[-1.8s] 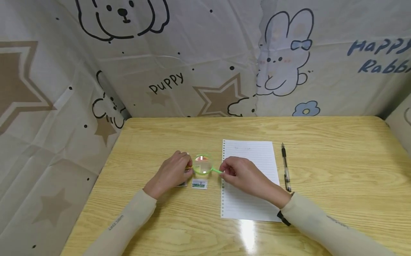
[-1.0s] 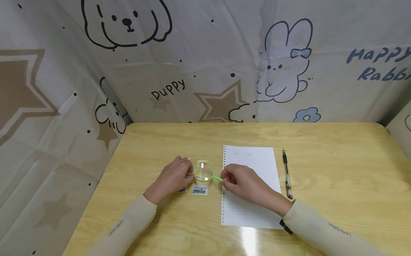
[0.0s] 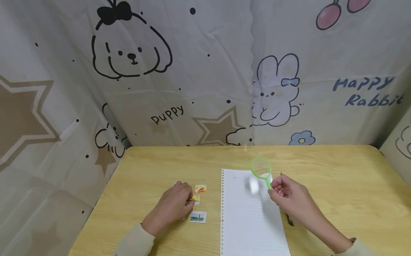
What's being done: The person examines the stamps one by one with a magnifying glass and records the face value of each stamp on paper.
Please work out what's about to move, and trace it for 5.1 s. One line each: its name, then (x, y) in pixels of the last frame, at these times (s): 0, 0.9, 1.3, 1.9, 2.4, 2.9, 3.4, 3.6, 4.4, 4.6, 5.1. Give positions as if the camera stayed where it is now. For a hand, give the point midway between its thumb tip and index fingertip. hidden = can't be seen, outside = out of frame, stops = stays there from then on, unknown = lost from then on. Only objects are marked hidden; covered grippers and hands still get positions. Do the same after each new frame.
green magnifying glass: (262, 169) (305, 178) (308, 183) (310, 188) stops
black pen: (286, 206) (286, 206) (286, 206) (286, 206) (286, 206) (286, 206) (286, 206) (286, 206) (285, 200) (287, 201) (282, 181)
left hand: (191, 199) (208, 197) (217, 203) (225, 208) (225, 210) stops
right hand: (267, 188) (305, 195) (307, 198) (310, 202) (311, 205) (312, 199) (295, 191) (286, 193) (279, 189) (278, 192) (280, 179)

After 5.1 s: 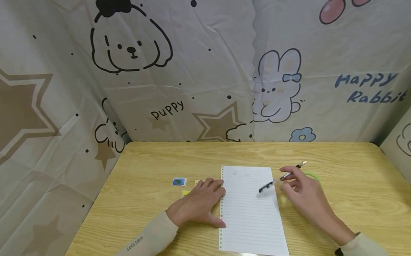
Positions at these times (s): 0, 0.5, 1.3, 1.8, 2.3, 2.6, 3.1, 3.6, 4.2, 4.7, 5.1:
black pen: (283, 178) (284, 172) (315, 169) (302, 170) (286, 167) (283, 166) (281, 166) (283, 165) (282, 166) (284, 165) (287, 164)
right hand: (280, 175) (283, 172) (287, 170) (277, 168) (266, 168) (263, 168) (261, 169) (263, 169) (264, 170) stops

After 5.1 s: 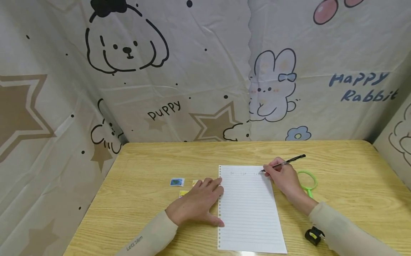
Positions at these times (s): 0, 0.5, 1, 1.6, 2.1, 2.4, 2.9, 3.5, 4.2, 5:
black pen: (283, 163) (281, 164) (284, 163) (282, 168) (287, 171) (287, 172) (291, 177) (296, 182) (293, 185) (290, 190)
right hand: (264, 167) (266, 161) (268, 161) (271, 160) (278, 163) (283, 164) (283, 171) (285, 179) (281, 188) (277, 198)

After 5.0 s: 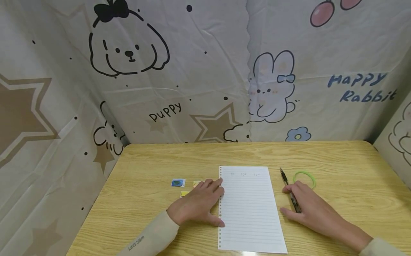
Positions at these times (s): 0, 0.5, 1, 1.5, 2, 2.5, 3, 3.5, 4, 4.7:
left hand: (223, 208) (223, 207) (223, 208) (223, 207) (219, 198) (211, 191) (205, 185) (199, 183) stops
right hand: (278, 198) (279, 199) (279, 199) (278, 197) (280, 193) (291, 188) (302, 190) (306, 193) stops

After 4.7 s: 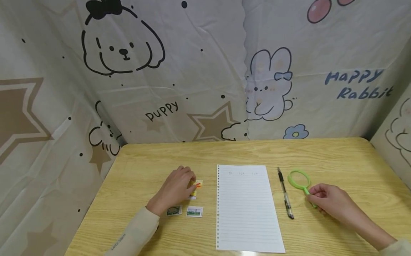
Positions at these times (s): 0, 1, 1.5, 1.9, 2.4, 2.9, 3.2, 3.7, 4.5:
green magnifying glass: (300, 181) (285, 171) (269, 168) (258, 168) (242, 169) (227, 170) (220, 171) (211, 173) (202, 182)
right hand: (304, 193) (290, 185) (276, 182) (267, 182) (251, 182) (236, 182) (230, 182) (222, 183) (215, 190)

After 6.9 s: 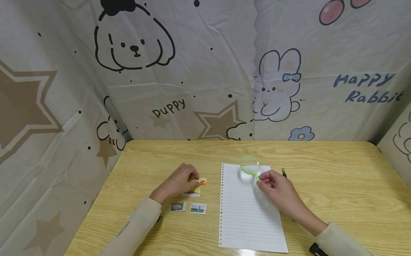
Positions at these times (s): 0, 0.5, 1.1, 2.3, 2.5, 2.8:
green magnifying glass: (250, 166) (269, 166) (290, 171) (304, 180) stops
left hand: (199, 181) (198, 181) (199, 181) (199, 180) (203, 180) (213, 184)
right hand: (257, 180) (273, 181) (291, 186) (305, 194) stops

